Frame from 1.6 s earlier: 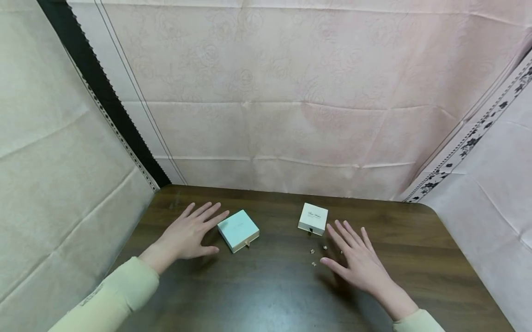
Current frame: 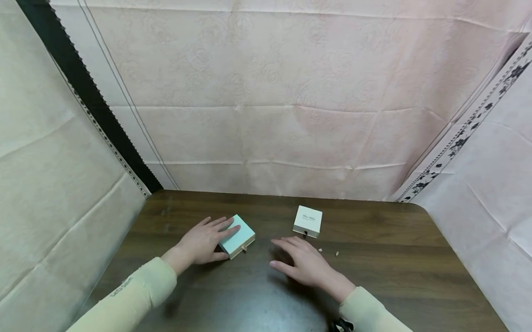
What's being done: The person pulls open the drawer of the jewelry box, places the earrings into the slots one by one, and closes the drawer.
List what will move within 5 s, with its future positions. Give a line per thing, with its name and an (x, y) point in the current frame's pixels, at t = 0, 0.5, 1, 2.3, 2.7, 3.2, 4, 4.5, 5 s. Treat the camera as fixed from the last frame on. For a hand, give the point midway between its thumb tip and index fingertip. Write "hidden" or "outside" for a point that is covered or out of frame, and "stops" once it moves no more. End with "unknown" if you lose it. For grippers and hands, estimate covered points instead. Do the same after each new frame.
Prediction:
mint green jewelry box with drawer: (236, 236) (237, 240) (236, 242) (232, 245) (232, 245) (233, 245) (239, 246) stops
right hand: (270, 252) (261, 250) (254, 245) (251, 249) (250, 249) (253, 248) (264, 249) (269, 249) (272, 248)

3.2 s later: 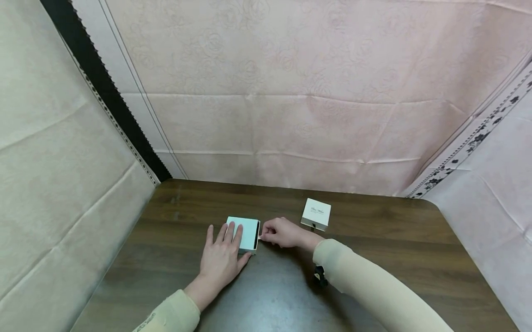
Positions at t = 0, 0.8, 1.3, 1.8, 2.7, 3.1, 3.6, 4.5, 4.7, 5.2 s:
mint green jewelry box with drawer: (242, 235) (247, 236) (249, 236) (250, 236) stops
right hand: (261, 239) (272, 240) (277, 241) (280, 240) (288, 241) (289, 242) (289, 243) (287, 244) (287, 243) (292, 240)

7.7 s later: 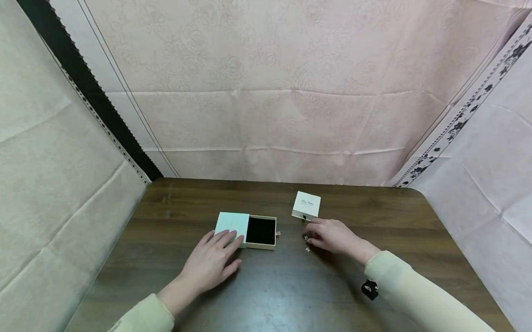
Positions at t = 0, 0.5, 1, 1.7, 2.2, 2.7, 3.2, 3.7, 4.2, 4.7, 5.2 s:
small flower stud earring: (306, 238) (305, 238) (304, 237) (303, 237) (296, 229) (287, 225) (277, 226) (268, 225) (260, 220) (256, 222) (255, 229)
right hand: (305, 237) (306, 238) (306, 238) (303, 237) (296, 230) (288, 226) (277, 226) (269, 225) (260, 219) (256, 221) (255, 229)

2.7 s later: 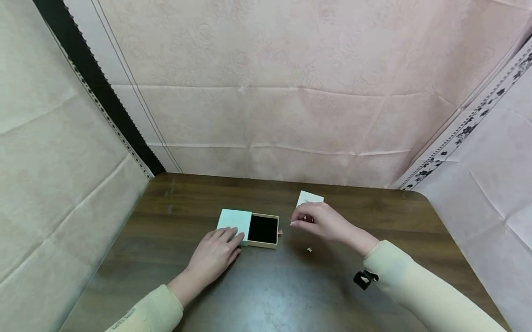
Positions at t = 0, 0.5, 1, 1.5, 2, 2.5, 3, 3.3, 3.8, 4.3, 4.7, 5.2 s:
small flower stud earring: (290, 224) (280, 225) (271, 224) (263, 219) (259, 221) (257, 228) stops
right hand: (291, 225) (280, 225) (271, 224) (263, 218) (258, 220) (257, 227) (257, 228) (257, 227) (258, 226) (257, 226) (263, 221) (274, 217)

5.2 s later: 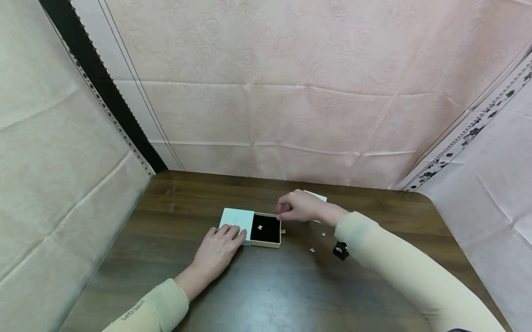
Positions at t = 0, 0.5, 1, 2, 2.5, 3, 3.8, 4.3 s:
right hand: (277, 217) (291, 222) (307, 232) (310, 250) stops

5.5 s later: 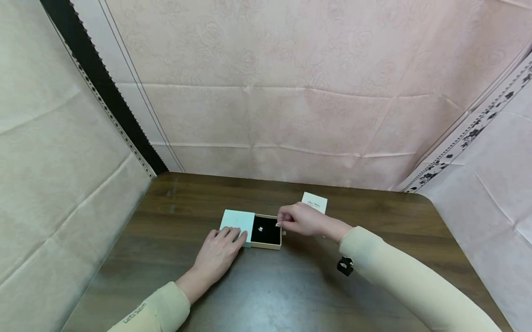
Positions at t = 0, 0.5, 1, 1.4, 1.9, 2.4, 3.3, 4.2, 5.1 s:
right hand: (278, 225) (273, 228) (271, 230) (271, 229) (270, 227) (271, 227) (268, 229) (282, 224) (283, 235)

